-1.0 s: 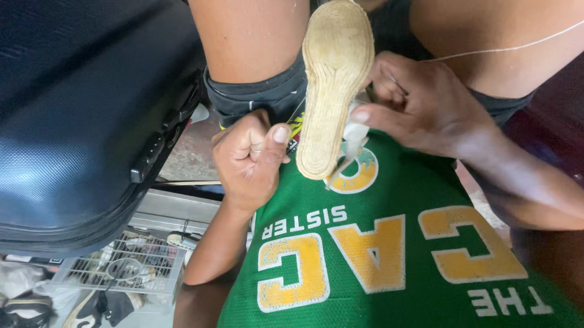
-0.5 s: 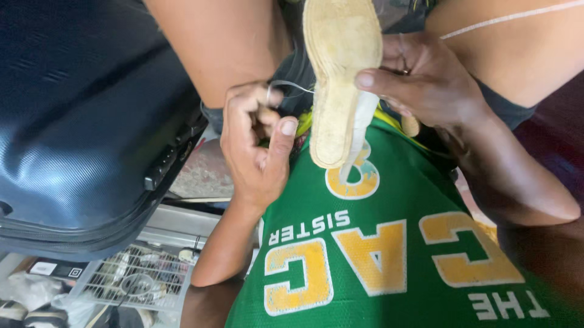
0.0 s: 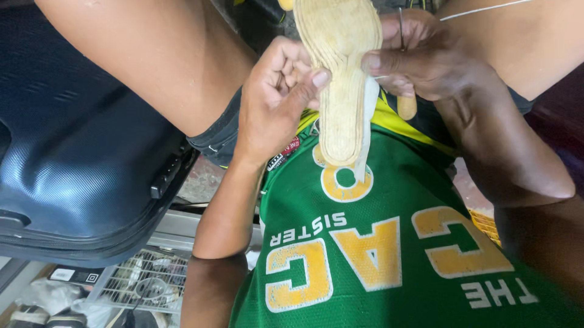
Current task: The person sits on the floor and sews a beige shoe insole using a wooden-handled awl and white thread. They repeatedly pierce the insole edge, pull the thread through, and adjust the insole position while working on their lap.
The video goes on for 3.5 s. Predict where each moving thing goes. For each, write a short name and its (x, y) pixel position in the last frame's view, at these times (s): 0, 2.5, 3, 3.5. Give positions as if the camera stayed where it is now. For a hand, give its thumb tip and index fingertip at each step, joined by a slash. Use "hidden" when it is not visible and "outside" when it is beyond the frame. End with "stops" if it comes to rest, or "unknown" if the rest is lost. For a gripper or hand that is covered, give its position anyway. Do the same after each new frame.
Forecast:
beige shoe insole with white strap: (342, 68) (319, 54) (327, 32) outside
wooden-handled awl: (405, 91) (392, 85) (402, 80) (537, 67)
white thread: (474, 11) hidden (484, 7) outside
right hand: (361, 63)/(345, 64) (341, 31)/(351, 57) (346, 23)/(357, 49) outside

